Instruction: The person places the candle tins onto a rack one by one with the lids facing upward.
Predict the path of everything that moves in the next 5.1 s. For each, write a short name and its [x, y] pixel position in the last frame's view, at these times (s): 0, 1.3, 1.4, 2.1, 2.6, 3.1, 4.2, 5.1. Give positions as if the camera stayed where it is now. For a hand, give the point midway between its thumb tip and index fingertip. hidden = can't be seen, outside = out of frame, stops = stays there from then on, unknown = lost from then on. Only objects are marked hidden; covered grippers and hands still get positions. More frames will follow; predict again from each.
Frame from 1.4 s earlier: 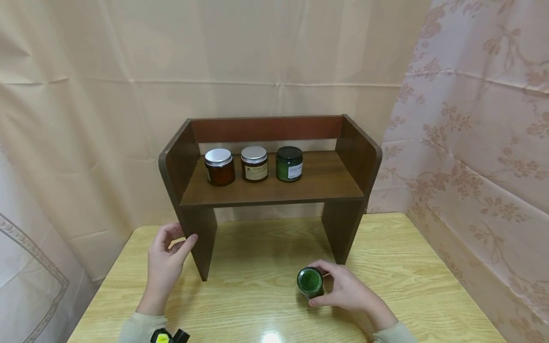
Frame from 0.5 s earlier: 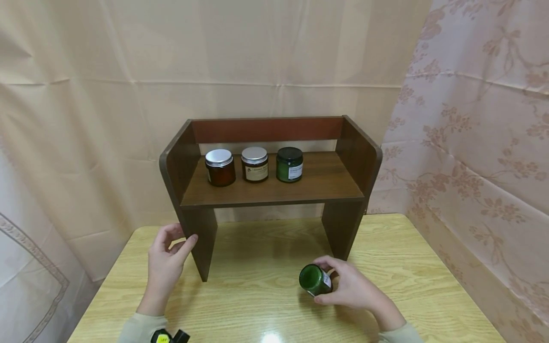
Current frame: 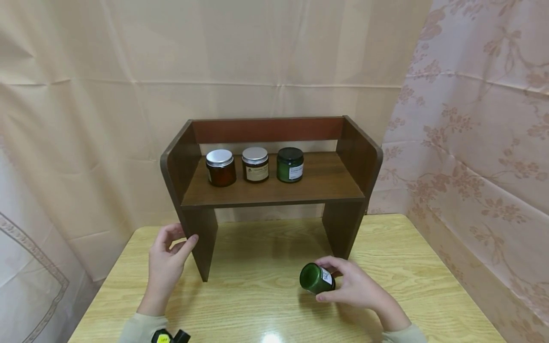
green glass candle jar with black lid: [317, 279] [339, 269] [341, 267] [345, 260] [344, 259] [345, 257] [350, 252] [351, 249]
right hand: [315, 282] [336, 272] [338, 270] [343, 263] [342, 261] [344, 258] [347, 251] [349, 248]

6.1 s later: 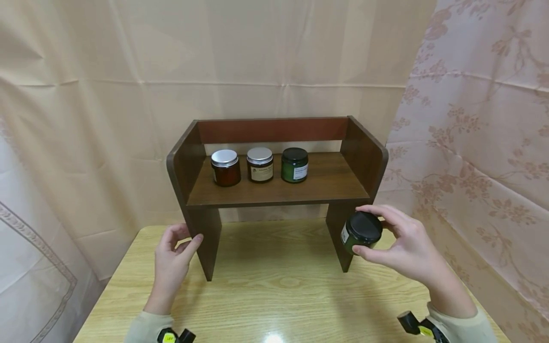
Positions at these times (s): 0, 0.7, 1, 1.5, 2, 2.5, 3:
green glass candle jar with black lid: [361, 232] [351, 206] [344, 197] [335, 180] [333, 169] [330, 166] [328, 167]
right hand: [357, 231] [346, 204] [338, 195] [332, 178] [330, 165] [328, 161] [327, 160]

